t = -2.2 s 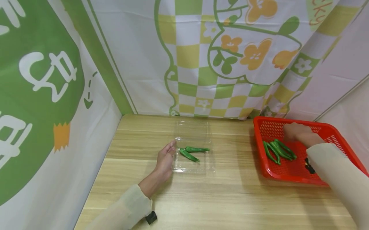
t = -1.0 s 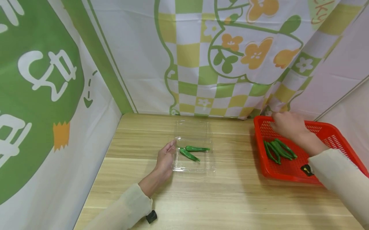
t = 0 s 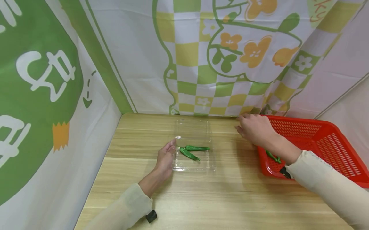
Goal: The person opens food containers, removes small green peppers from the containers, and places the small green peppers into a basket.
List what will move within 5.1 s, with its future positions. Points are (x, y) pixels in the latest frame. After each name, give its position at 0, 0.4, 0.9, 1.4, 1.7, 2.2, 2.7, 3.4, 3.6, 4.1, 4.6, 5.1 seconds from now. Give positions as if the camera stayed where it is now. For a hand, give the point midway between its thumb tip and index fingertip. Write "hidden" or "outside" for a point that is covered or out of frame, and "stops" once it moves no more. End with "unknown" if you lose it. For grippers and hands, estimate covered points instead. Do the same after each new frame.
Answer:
small green pepper: (196, 149) (196, 149) (196, 149) (196, 149) (196, 149) (191, 148) (188, 150) (188, 152) (188, 151) (190, 146) (192, 144) (195, 141)
right hand: (233, 125) (219, 133) (205, 142) (196, 150) (193, 152) (191, 154) (187, 152) (189, 153) (189, 153) (190, 151) (192, 149) (194, 143)

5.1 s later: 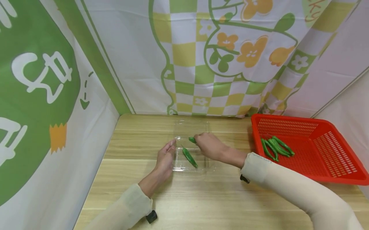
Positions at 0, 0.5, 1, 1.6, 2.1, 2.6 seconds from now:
small green pepper: (193, 141) (205, 134) (228, 124) (256, 117) (274, 115) (287, 122)
right hand: (193, 143) (204, 138) (225, 128) (254, 122) (270, 119) (283, 126)

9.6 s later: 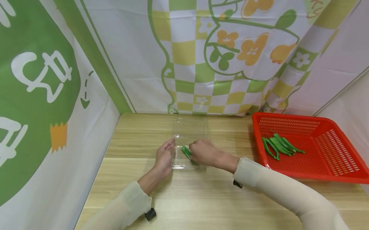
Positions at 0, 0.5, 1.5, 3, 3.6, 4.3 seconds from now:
small green pepper: (188, 153) (187, 151) (185, 153) (196, 144) (212, 135) (243, 120)
right hand: (187, 154) (186, 154) (185, 153) (194, 146) (208, 138) (237, 124)

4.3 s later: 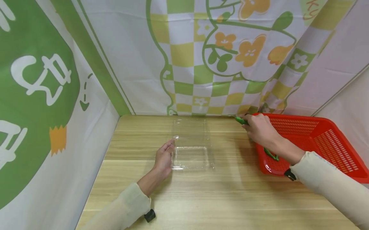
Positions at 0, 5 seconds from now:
small green pepper: (242, 121) (296, 146)
left hand: (169, 142) (161, 136)
right hand: (236, 125) (288, 132)

